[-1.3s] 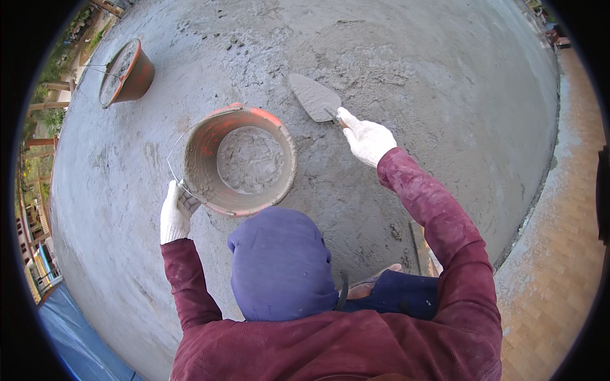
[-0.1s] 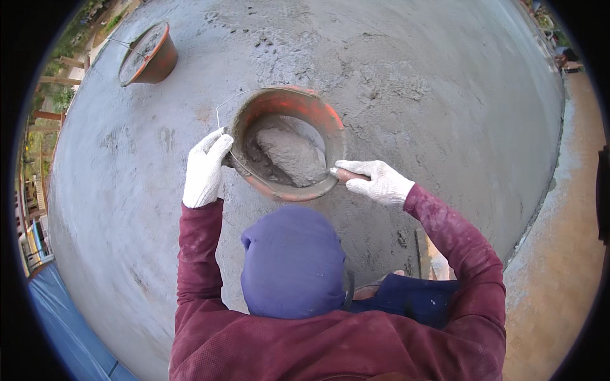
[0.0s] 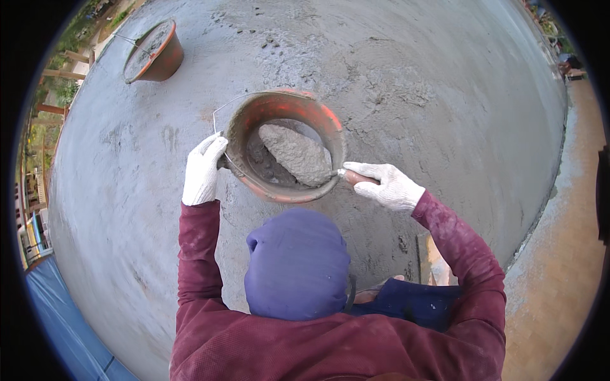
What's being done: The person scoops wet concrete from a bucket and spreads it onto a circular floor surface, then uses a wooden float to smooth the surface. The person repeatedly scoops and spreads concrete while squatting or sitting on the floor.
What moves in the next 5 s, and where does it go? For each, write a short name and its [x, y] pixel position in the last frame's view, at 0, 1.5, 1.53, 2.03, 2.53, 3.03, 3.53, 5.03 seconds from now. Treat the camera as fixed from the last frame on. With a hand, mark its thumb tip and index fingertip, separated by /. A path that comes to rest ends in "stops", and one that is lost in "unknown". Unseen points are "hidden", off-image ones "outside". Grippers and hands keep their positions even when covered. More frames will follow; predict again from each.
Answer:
orange bucket with wire handle: [285, 146] [250, 159] stops
metal trowel with wooden handle: [309, 161] [322, 89] [337, 81] [368, 113] [401, 130] [297, 125] [268, 169] [463, 112]
left hand: [221, 139]/[225, 134] [379, 303]/[392, 292] [378, 304]/[393, 294] [382, 318]/[400, 303] [390, 328]/[406, 307] [384, 341]/[405, 319] [358, 351]/[387, 332] [135, 167]/[157, 175]
right hand: [358, 187]/[347, 164] [349, 113]/[343, 99] [360, 111]/[354, 97] [405, 134]/[395, 119] [408, 157]/[408, 141] [360, 169]/[339, 144] [296, 183]/[293, 179] [465, 127]/[465, 122]

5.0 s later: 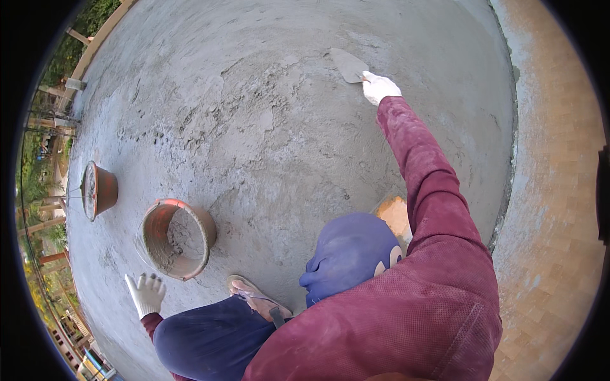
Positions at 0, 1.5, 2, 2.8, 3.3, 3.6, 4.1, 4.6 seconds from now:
orange bucket with wire handle: [179, 239] [201, 202] [177, 240] [170, 226] stops
metal trowel with wooden handle: [353, 70] [215, 210] [374, 61] [349, 59] [376, 59] [346, 58] [347, 82] [168, 233]
long wooden float: [394, 219] [394, 219] [394, 219] [394, 219] [394, 219] [394, 219] [394, 219] [408, 233]
left hand: [122, 277]/[143, 275] [152, 215]/[156, 213] [128, 238]/[142, 246] [183, 220]/[185, 208] [175, 231]/[178, 217] [201, 209]/[206, 195] [212, 228]/[216, 210] [246, 307]/[241, 293]
right hand: [361, 82]/[363, 77] [262, 207]/[249, 196] [389, 86]/[389, 70] [359, 64]/[357, 64] [380, 64]/[382, 64] [355, 60]/[355, 64] [359, 90]/[357, 91] [201, 231]/[197, 225]

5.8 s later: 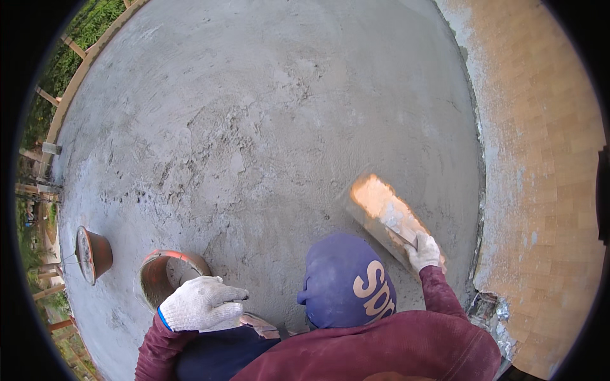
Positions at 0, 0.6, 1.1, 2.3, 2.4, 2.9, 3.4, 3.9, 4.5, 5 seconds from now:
long wooden float: [396, 222] [377, 154] [335, 129] [299, 144] [283, 129] [272, 127] [240, 164] [217, 184] [224, 207] [173, 197]
left hand: [244, 310]/[244, 294] [229, 291]/[233, 281] [214, 277]/[215, 268] [203, 326]/[200, 311] [207, 330]/[204, 316] [203, 348]/[194, 335] [208, 350]/[198, 335] [213, 360]/[197, 339] [215, 373]/[198, 350] [216, 372]/[203, 346]
right hand: [407, 245]/[416, 231] [373, 162]/[386, 140] [341, 134]/[345, 108] [308, 149]/[302, 123] [288, 130]/[284, 107] [279, 125]/[277, 101] [260, 162]/[241, 143] [240, 174]/[217, 162] [250, 199]/[227, 189] [172, 185]/[161, 177]

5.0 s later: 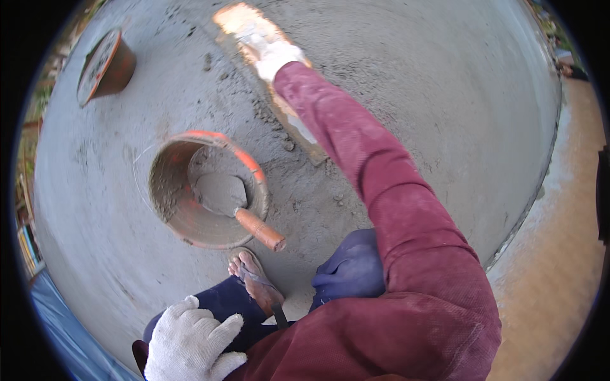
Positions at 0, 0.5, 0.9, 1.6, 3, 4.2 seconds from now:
long wooden float: [269, 76] [378, 193] [374, 181] [412, 193] [394, 129] [304, 72]
left hand: [242, 359]/[237, 322] [252, 343]/[242, 303] [271, 328]/[258, 292] [313, 313]/[311, 287] [276, 362]/[272, 328] [213, 333]/[212, 297]
right hand: [269, 60]/[261, 41] [382, 213]/[377, 194] [382, 203]/[377, 181] [405, 199]/[413, 179] [394, 131]/[405, 106] [306, 73]/[299, 46]

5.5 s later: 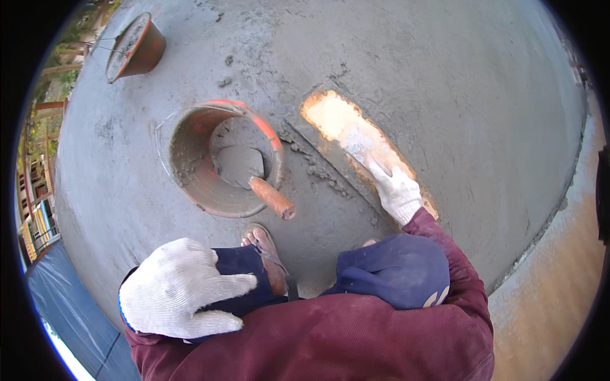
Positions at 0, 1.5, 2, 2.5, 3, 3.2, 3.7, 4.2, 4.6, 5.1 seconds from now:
long wooden float: [367, 155] [377, 159] [320, 69] [417, 163] [385, 82] [435, 99] [468, 263] [469, 266] [499, 255] [493, 231]
left hand: [239, 329]/[246, 288] [248, 304]/[258, 269] [269, 288]/[280, 256] [240, 291]/[253, 259] [285, 282]/[290, 253] [312, 279]/[319, 254] [317, 266]/[319, 246] [330, 217]/[321, 198] [330, 186]/[310, 171] [350, 194]/[343, 167]
right hand: [386, 182]/[371, 158] [396, 194]/[389, 170] [330, 77]/[312, 45] [423, 195]/[429, 172] [367, 82]/[357, 45] [428, 100]/[437, 72] [467, 263]/[483, 263] [466, 273]/[477, 276] [501, 257]/[508, 264] [486, 232]/[500, 234]

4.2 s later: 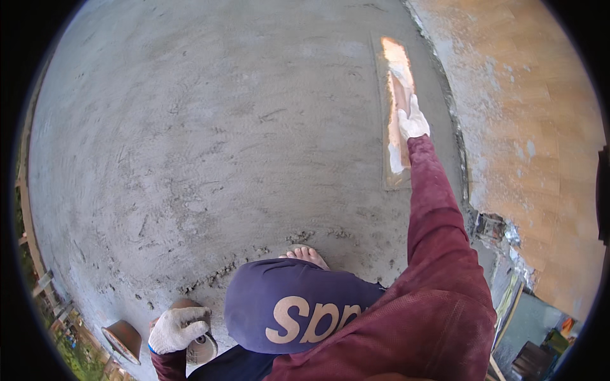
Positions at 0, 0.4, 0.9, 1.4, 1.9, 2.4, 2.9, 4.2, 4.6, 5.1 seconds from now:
orange bucket with wire handle: [193, 335] [193, 335] [193, 335] [193, 335] [193, 335] [193, 335] [193, 335] [182, 337] [183, 339] outside
long wooden float: [397, 110] [400, 58] [362, 66] [415, 174] [307, 181] [407, 143] [416, 140] [390, 209] [382, 160] [530, 201]
left hand: [205, 326]/[204, 315] [173, 332]/[175, 326] [177, 326]/[173, 310] [170, 337]/[167, 324] [107, 286]/[99, 270] [134, 372]/[136, 368] [137, 353]/[149, 348] [174, 375]/[183, 369] outside outside
right hand: [404, 117]/[415, 100] [402, 58]/[418, 48] [358, 76]/[371, 53] [414, 192]/[430, 173] [339, 208]/[331, 187] [412, 161]/[424, 141] [417, 159]/[427, 142] [330, 221]/[317, 204] [401, 217]/[389, 197] [547, 245]/[555, 186]

